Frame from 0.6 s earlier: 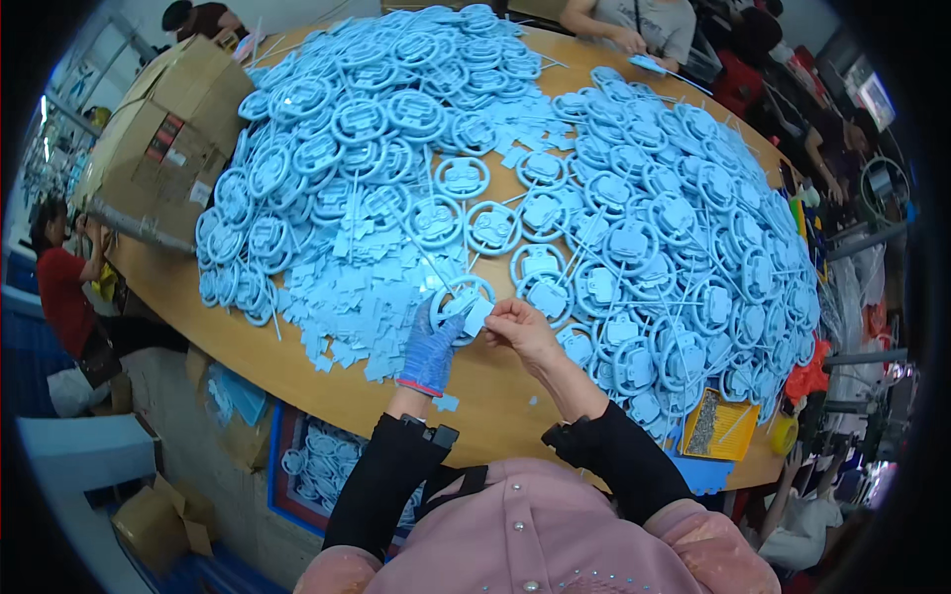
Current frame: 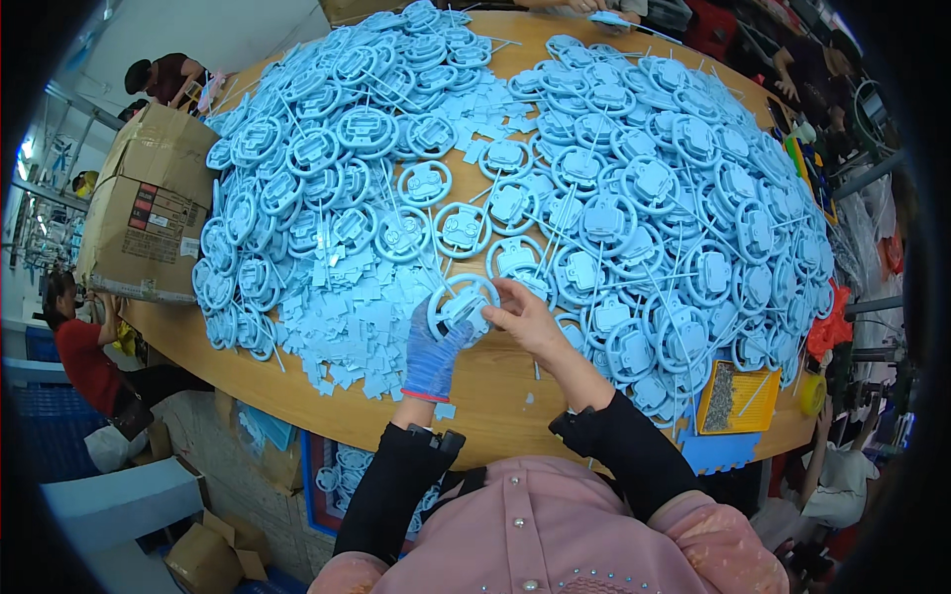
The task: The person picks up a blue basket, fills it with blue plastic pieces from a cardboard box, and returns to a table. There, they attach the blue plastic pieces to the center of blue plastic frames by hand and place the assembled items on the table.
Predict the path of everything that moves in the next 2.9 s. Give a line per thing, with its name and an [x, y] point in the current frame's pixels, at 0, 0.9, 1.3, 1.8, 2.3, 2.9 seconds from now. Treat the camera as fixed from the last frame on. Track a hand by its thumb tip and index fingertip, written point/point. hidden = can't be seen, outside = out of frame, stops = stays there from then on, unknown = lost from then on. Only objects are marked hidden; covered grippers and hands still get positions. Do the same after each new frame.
blue round plastic frame with stick: [464, 309] [474, 304] [623, 186] hidden hidden hidden
small flat blue plastic piece: [465, 309] [474, 304] [623, 186] hidden hidden hidden
blue round plastic frame with stick: [403, 235] [403, 235] [408, 232] [405, 248] [341, 302] [411, 323]
left hand: [468, 322]/[444, 295] [482, 314]/[456, 289] [414, 261]/[405, 219] [414, 259]/[414, 235] [331, 303]/[331, 295] [378, 331]/[387, 319]
right hand: [486, 308]/[491, 293] [489, 311]/[496, 305] [536, 282]/[535, 265] [458, 333]/[452, 320] [453, 294]/[454, 298] [411, 316]/[400, 310]

